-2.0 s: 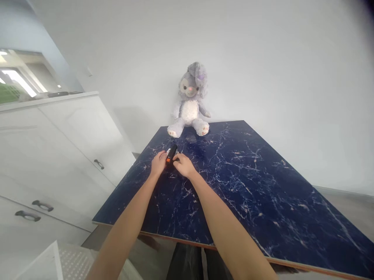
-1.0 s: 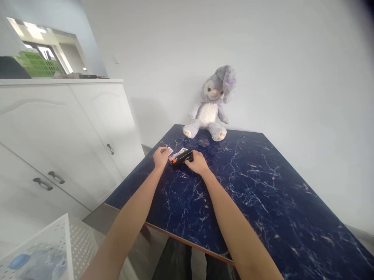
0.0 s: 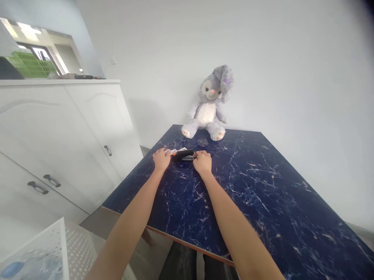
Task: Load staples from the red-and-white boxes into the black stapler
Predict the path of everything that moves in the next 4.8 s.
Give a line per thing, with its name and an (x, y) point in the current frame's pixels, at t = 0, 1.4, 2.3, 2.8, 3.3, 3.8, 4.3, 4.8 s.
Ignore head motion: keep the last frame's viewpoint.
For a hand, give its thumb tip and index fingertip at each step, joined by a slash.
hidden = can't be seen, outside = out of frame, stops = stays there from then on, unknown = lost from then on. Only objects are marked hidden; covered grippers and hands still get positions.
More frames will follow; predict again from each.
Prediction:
red-and-white staple box: hidden (174, 147) (188, 153) (188, 150) (189, 149) (186, 149) (173, 150) (169, 152)
left hand: (170, 151)/(168, 150) (171, 148)/(171, 144) (183, 153)/(184, 151) (183, 152)/(182, 149) (185, 152)/(183, 149) (183, 152)/(181, 149) (169, 147)/(170, 149) (168, 154)/(170, 149)
right hand: (199, 159)/(194, 158) (206, 149)/(207, 148) (195, 149)/(195, 148) (192, 151)/(192, 144) (196, 150)/(195, 145) (193, 152)/(190, 147) (199, 154)/(199, 145) (202, 160)/(202, 149)

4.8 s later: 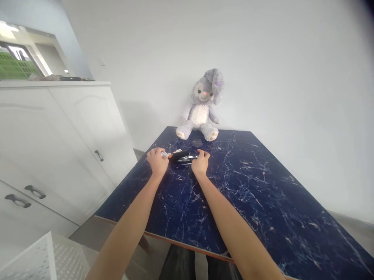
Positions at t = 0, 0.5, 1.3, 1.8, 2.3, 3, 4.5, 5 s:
red-and-white staple box: (165, 155) hidden hidden (157, 163) (157, 163) hidden hidden (169, 162)
left hand: (163, 157)/(166, 152) (170, 162)/(172, 158) (174, 162)/(171, 160) (182, 162)/(179, 152) (178, 161)/(180, 156) (174, 161)/(172, 155) (169, 158)/(171, 154) (165, 156)/(165, 153)
right hand: (198, 161)/(197, 151) (195, 161)/(193, 149) (190, 163)/(192, 148) (190, 161)/(192, 148) (192, 161)/(193, 151) (191, 161)/(190, 153) (183, 164)/(186, 149) (183, 164)/(179, 153)

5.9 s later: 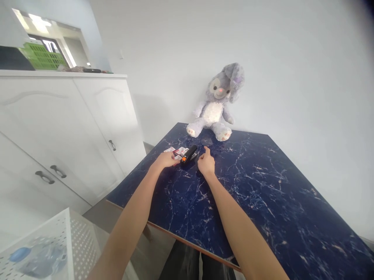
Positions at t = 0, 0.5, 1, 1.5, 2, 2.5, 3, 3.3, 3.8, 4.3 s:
black stapler with orange button: (189, 156) (189, 156) (189, 156) (188, 159) (189, 161) (197, 158) (195, 154) (195, 154) (194, 153) (197, 159)
red-and-white staple box: (177, 156) (176, 156) (174, 156) (173, 156) (176, 156) (179, 157) (182, 158) (183, 159) (186, 161) (186, 161)
red-and-white staple box: (169, 150) (171, 151) (172, 151) hidden hidden hidden hidden hidden hidden (187, 169)
left hand: (179, 162)/(175, 163) (175, 153)/(173, 150) (172, 151)/(170, 149) (167, 152)/(169, 150) (180, 153)/(180, 150) (177, 149)/(176, 144) (181, 150)/(183, 151) (186, 164)/(184, 156) (185, 150)/(184, 144) (191, 151)/(195, 154)
right hand: (202, 159)/(205, 147) (200, 160)/(199, 149) (193, 161)/(202, 144) (188, 164)/(193, 152) (190, 164)/(194, 159) (200, 162)/(204, 160) (198, 158)/(203, 156) (197, 157)/(202, 156) (200, 156)/(200, 157) (206, 162)/(205, 160)

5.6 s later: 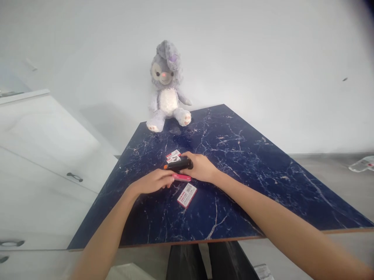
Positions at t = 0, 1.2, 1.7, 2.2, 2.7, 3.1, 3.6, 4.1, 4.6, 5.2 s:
black stapler with orange button: (178, 165) (176, 167) (171, 168) (173, 169) stops
red-and-white staple box: (187, 195) (188, 199) (178, 170) (180, 166) (177, 161) (167, 156) (171, 161) (170, 156) (170, 158) (173, 160)
left hand: (175, 179)/(175, 185) (171, 170)/(173, 157) (162, 165)/(168, 158) (172, 173)/(171, 164) (170, 165)/(170, 165) (158, 158)/(156, 165) (162, 161)/(158, 168) (162, 158)/(157, 165) (162, 158)/(160, 163) (165, 159)/(165, 160)
right hand: (183, 171)/(181, 157) (191, 203)/(185, 196) (178, 168)/(181, 177) (181, 162)/(181, 171) (181, 167)/(179, 157) (183, 163)/(180, 156) (186, 162)/(184, 156) (189, 159)/(180, 159) (186, 159)/(183, 156) (187, 156)/(184, 157)

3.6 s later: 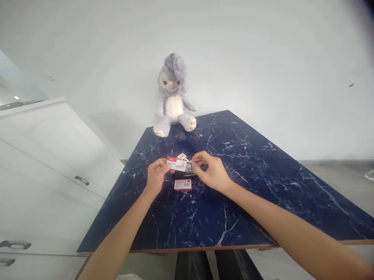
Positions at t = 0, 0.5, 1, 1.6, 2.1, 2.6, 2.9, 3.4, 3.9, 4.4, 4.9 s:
red-and-white staple box: (178, 164) (178, 160) (178, 162) (180, 164) (178, 160) (179, 161) (180, 162) (179, 162) (182, 163) (182, 178) (207, 181)
strip of silver staples: hidden hidden hidden hidden (204, 143) (209, 157) hidden hidden hidden hidden hidden
left hand: (171, 164)/(166, 171) (170, 161)/(165, 168) (170, 161)/(168, 166) (172, 162)/(173, 164) (171, 160)/(170, 163) (171, 161)/(169, 166) (173, 163)/(167, 171) (174, 164)/(168, 167) (178, 168)/(175, 163) (177, 189)/(188, 177) (177, 167)/(179, 170)
right hand: (194, 165)/(192, 159) (197, 162)/(189, 162) (194, 163)/(191, 160) (196, 159)/(192, 161) (208, 143)/(205, 147) (207, 151)/(207, 152) (192, 160)/(194, 160) (192, 159)/(194, 160) (192, 157)/(188, 161) (190, 172)/(185, 178) (209, 152)/(205, 150)

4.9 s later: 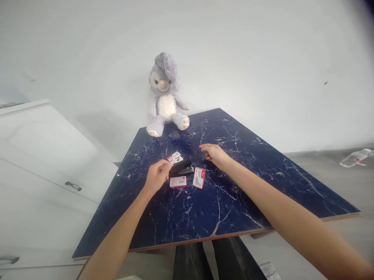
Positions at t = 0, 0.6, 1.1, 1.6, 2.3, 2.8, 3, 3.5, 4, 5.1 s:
strip of silver staples: hidden hidden (205, 150) hidden hidden (212, 150) (211, 144) (199, 152) (197, 155) (201, 159)
left hand: (172, 166)/(174, 168) (167, 170)/(170, 167) (168, 170)/(170, 167) (168, 170)/(169, 169) (169, 170)/(168, 169) (168, 170)/(166, 169) (168, 168)/(169, 164) (165, 161)/(169, 162) stops
right hand: (203, 150)/(199, 148) (205, 152)/(205, 148) (202, 152)/(200, 149) (198, 155)/(192, 154) (197, 167)/(194, 162) (206, 154)/(206, 154) (210, 146)/(207, 143) (198, 153)/(197, 154) (199, 151)/(198, 152) (207, 158)/(199, 156)

